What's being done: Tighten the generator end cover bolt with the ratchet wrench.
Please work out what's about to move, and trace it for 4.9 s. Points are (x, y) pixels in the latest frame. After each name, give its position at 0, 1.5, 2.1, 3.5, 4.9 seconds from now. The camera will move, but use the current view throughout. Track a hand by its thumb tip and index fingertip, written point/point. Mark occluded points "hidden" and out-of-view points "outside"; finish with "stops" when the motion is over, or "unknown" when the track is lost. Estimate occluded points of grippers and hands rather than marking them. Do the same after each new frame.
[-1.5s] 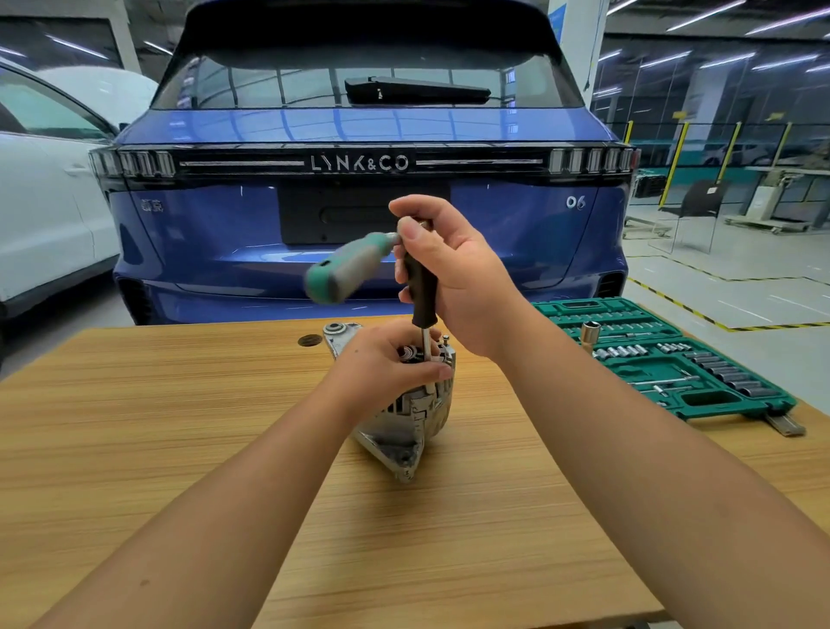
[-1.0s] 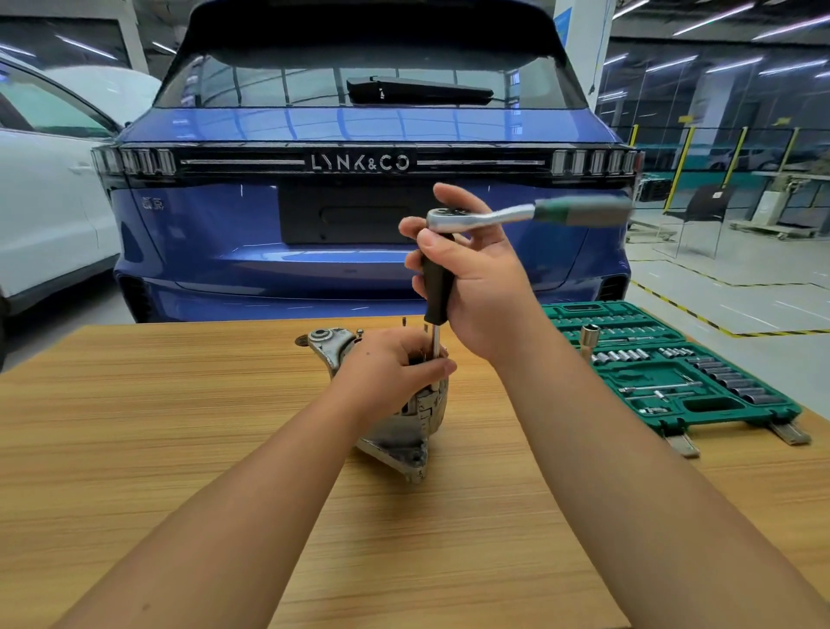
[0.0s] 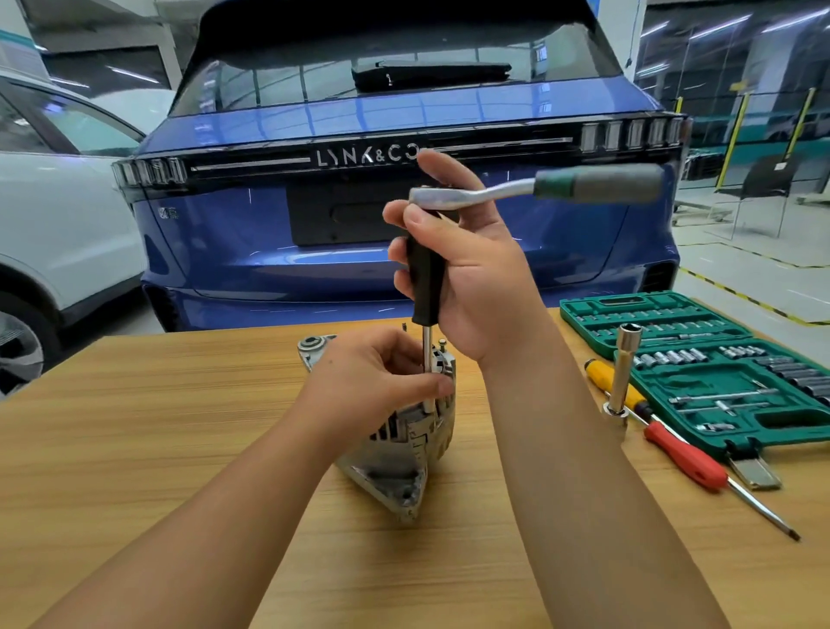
green-handled ratchet wrench with black extension: (432, 205) (428, 210) (431, 205) (442, 208) (452, 204)
left hand: (455, 383)/(440, 358) (464, 367)/(453, 369) (465, 372)/(447, 377) (467, 369)/(442, 386) (467, 370)/(444, 384)
right hand: (399, 220)/(406, 166) (449, 181)/(391, 170) (403, 233)/(404, 191) (446, 196)/(412, 161) (418, 195)/(417, 211)

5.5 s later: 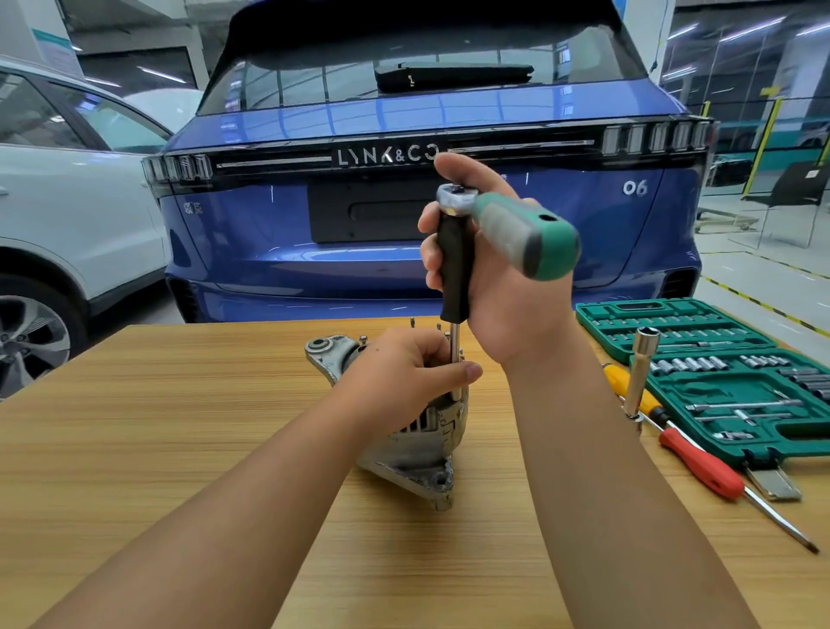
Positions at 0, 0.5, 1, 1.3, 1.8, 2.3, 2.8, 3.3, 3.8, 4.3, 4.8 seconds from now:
green-handled ratchet wrench with black extension: (456, 206) (487, 201) (456, 205) (460, 206) (462, 204) (450, 205) (464, 205) (450, 209) (455, 201) (461, 204) (473, 202)
right hand: (462, 216)/(430, 173) (445, 193)/(452, 217) (436, 224)/(427, 161) (469, 182)/(435, 163) (425, 219)/(430, 161) (465, 183)/(428, 185) (427, 216)/(434, 161) (477, 168)/(421, 165) (429, 223)/(432, 182) (477, 181)/(437, 166) (437, 211)/(450, 163)

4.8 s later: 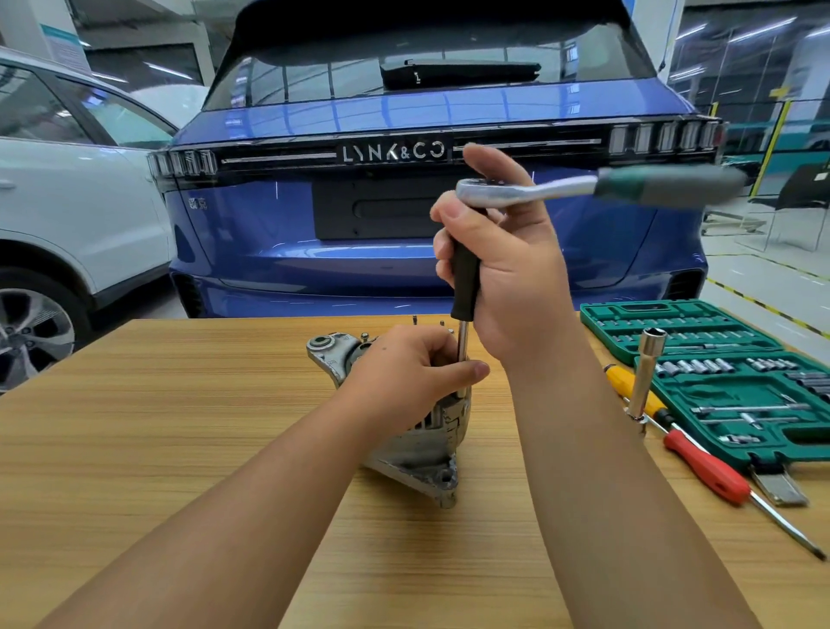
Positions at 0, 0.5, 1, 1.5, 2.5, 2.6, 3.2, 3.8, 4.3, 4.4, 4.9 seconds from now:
green-handled ratchet wrench with black extension: (479, 198) (460, 205) (482, 196) (455, 204) (471, 201) (469, 201) (468, 202) (488, 200) (481, 196) stops
left hand: (487, 362)/(466, 374) (487, 361)/(470, 371) (486, 364)/(465, 372) (487, 364)/(469, 371) (489, 369)/(464, 340) (489, 365)/(473, 355) (489, 359)/(473, 370) (487, 366)/(464, 376) stops
right hand: (442, 208)/(456, 159) (473, 190)/(431, 169) (439, 206)/(447, 176) (467, 179)/(436, 164) (507, 186)/(441, 159) (504, 170)/(443, 168) (432, 216)/(436, 155) (450, 186)/(446, 201) (449, 223)/(445, 206) (453, 223)/(452, 208) (445, 213)/(455, 162)

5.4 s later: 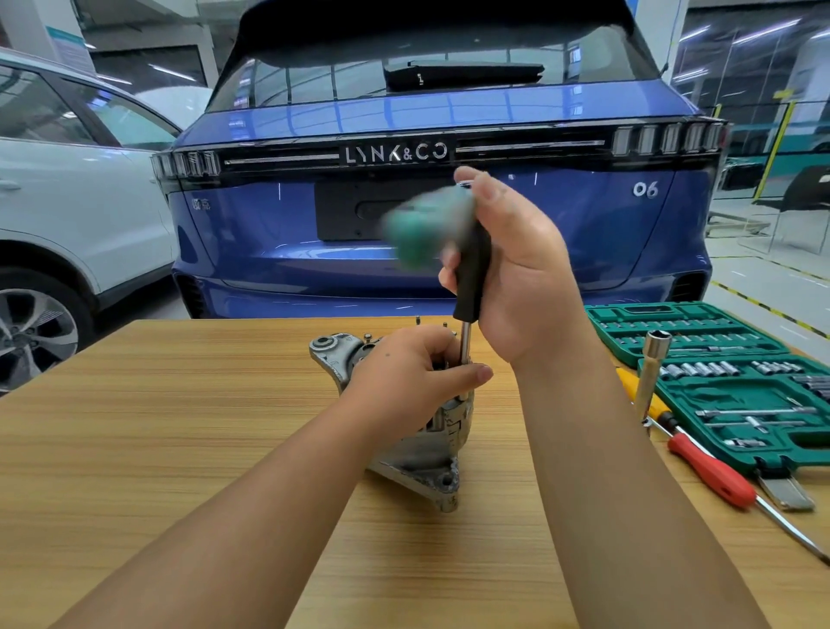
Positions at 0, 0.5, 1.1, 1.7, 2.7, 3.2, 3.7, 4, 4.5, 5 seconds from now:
green-handled ratchet wrench with black extension: (469, 206) (470, 202) (471, 201) (472, 200) (504, 190) (504, 190) (435, 223) (432, 264) (435, 196) (422, 196)
left hand: (491, 363)/(471, 372) (489, 366)/(471, 375) (490, 363)/(470, 373) (488, 362)/(462, 378) (496, 324)/(491, 336) (351, 342)/(367, 348) (377, 354)/(366, 381) (384, 360)/(367, 379) (372, 397)/(383, 366) (397, 373)/(378, 377)
right hand: (468, 184)/(450, 186) (439, 216)/(441, 162) (490, 174)/(451, 170) (441, 204)/(444, 170) (463, 173)/(471, 136) (459, 171)/(467, 153) (439, 210)/(420, 231) (434, 240)/(421, 275) (438, 176)/(422, 201) (415, 175)/(404, 207)

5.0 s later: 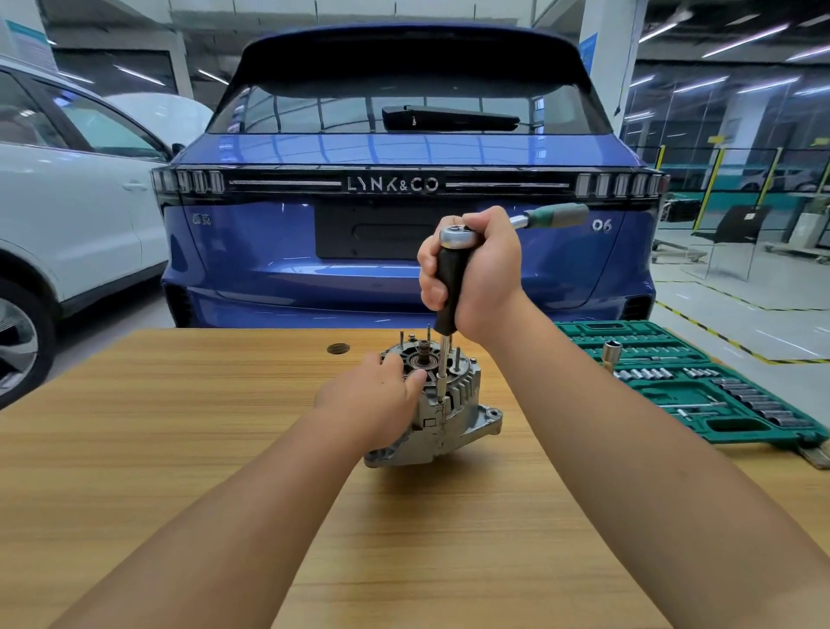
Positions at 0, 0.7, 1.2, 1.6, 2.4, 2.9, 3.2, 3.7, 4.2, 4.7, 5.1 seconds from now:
green-handled ratchet wrench with black extension: (456, 243) (456, 242) (457, 243) (469, 244) (459, 248) (475, 241) (482, 239) (466, 238) (490, 241) (494, 242) (468, 240)
left hand: (418, 372)/(398, 377) (473, 378)/(461, 369) (478, 360)/(473, 371) (470, 373)/(470, 375) (468, 367)/(476, 368) (467, 368)/(465, 386) (463, 369)/(469, 376) (466, 367)/(468, 375) (471, 372)/(458, 393) (472, 370)/(470, 389) (471, 369)/(463, 388)
right hand: (452, 227)/(444, 249) (457, 222)/(432, 217) (412, 232)/(429, 233) (442, 232)/(438, 249) (465, 243)/(435, 236) (463, 214)/(457, 221) (487, 214)/(462, 226) (475, 247)/(453, 210) (465, 229)/(459, 234) (465, 240)/(477, 220) (476, 229)/(455, 207)

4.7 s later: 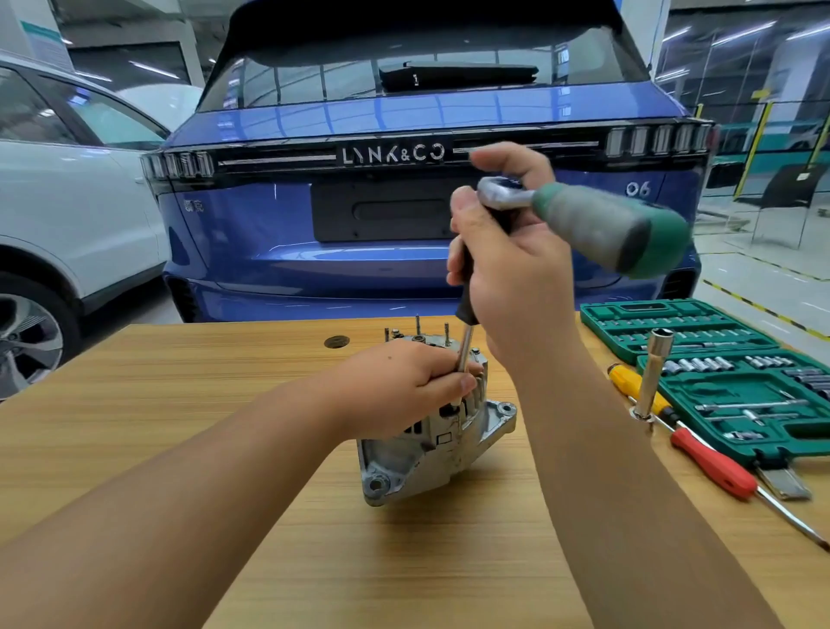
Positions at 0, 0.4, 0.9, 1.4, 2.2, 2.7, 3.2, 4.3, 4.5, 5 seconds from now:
green-handled ratchet wrench with black extension: (499, 198) (464, 199) (482, 194) (477, 200) (462, 200) (451, 202) (487, 198) (502, 205) (479, 200) (456, 207)
left hand: (477, 373)/(477, 397) (476, 372)/(466, 398) (474, 371)/(489, 368) (471, 370)/(486, 366) (472, 378)/(487, 373) (473, 379)/(473, 398) (468, 380)/(480, 380) (477, 384)/(479, 401) (472, 385)/(476, 401) (470, 377)/(456, 404)
right hand: (459, 198)/(473, 168) (475, 183)/(442, 152) (474, 202)/(452, 197) (458, 235)/(450, 174) (444, 209)/(469, 177) (450, 192)/(436, 167) (498, 177)/(447, 188) (457, 190)/(463, 192) (492, 177)/(455, 193) (456, 211)/(426, 178)

